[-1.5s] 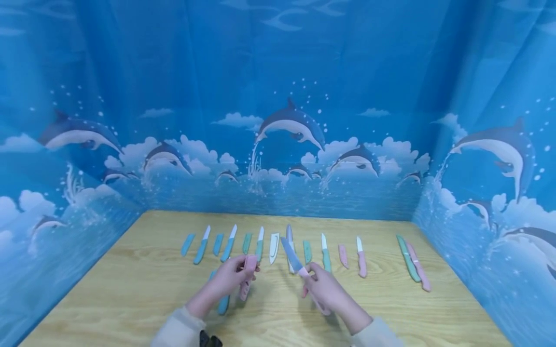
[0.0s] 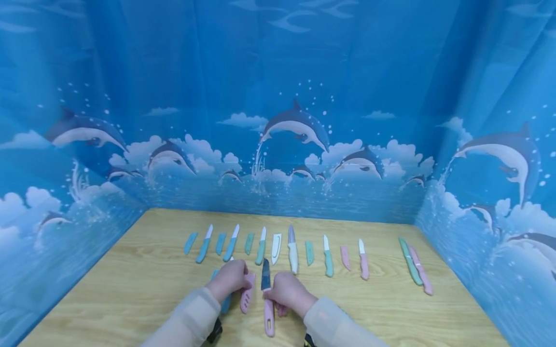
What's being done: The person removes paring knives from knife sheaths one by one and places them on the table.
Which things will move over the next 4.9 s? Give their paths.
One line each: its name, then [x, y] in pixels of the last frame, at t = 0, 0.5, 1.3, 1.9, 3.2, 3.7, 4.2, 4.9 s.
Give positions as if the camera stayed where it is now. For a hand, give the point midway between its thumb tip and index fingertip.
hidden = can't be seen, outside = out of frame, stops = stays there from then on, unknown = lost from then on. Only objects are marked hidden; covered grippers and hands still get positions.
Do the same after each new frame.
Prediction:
green-handled knife with white blade: [412, 267] [412, 267] [412, 267] [412, 267] [406, 261] [403, 256] [400, 252] [329, 260]
green sheath: [404, 249] [404, 249] [404, 249] [404, 249] [402, 248] [395, 245] [389, 242] [307, 256]
left hand: [248, 282] [248, 282] [248, 283] [248, 284] [247, 283] [248, 282] [249, 269] [278, 255]
right hand: [268, 300] [270, 296] [279, 276] [355, 239] [402, 263] unknown

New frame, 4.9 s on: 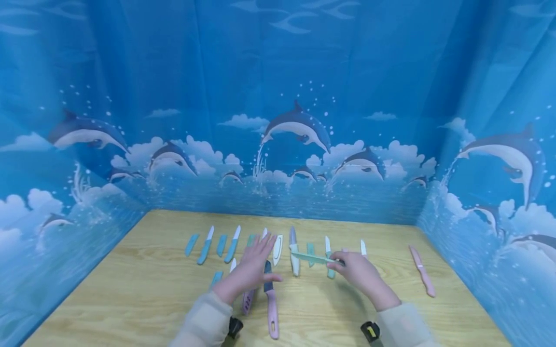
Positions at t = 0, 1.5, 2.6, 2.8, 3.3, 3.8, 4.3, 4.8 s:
green-handled knife with white blade: [331, 262] [313, 280] [315, 281] [315, 281] [317, 281] [318, 280] stops
green sheath: [308, 257] [294, 279] stops
left hand: [279, 257] [293, 291] stops
right hand: [328, 265] [303, 283] [307, 286] [308, 286] [309, 286] [310, 283] stops

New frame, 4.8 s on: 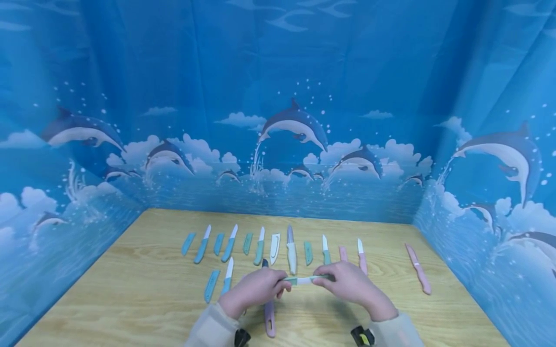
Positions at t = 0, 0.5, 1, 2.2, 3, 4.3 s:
green-handled knife with white blade: [318, 278] [320, 277] [324, 276] [321, 288] [306, 300] [306, 299]
green sheath: [290, 281] [289, 281] [288, 279] [288, 275] [289, 299] hidden
right hand: [311, 282] [312, 281] [317, 278] [318, 286] [305, 300] [324, 271]

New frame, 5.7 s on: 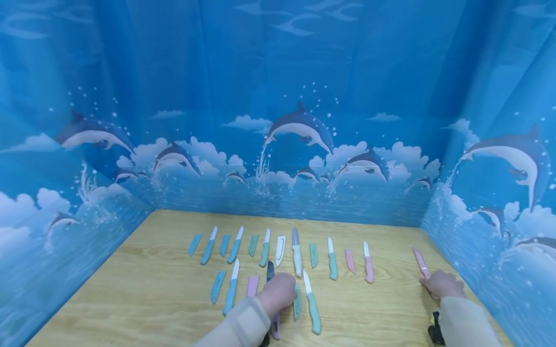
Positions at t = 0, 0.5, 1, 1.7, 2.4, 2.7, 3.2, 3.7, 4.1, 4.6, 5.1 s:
pink-handled knife with white blade: [427, 275] [421, 269] [414, 263] [337, 269] [323, 281] [318, 285] stops
plain pink sheath: [419, 257] [409, 254] [399, 249] [313, 260] [301, 281] [299, 285] stops
left hand: [291, 297] [291, 297] [293, 286] [298, 269] [307, 276] [305, 294] [306, 300] [306, 299] [303, 296] stops

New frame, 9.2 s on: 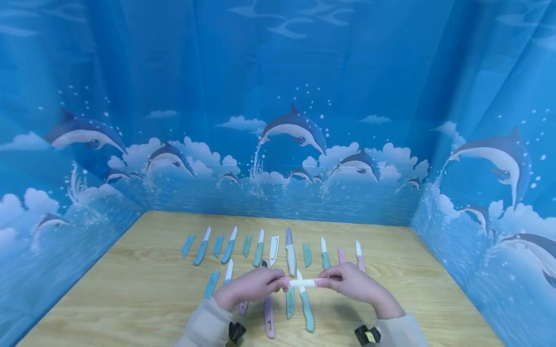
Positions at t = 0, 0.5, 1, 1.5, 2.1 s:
pink-handled knife with white blade: [319, 282] [323, 279] [345, 273] [352, 294] [349, 302]
plain pink sheath: [283, 282] [280, 281] [288, 278] [321, 276] [329, 298]
left hand: [287, 288] [285, 284] [292, 283] [327, 278] [329, 289]
right hand: [315, 284] [320, 281] [343, 278] [349, 298] [347, 306]

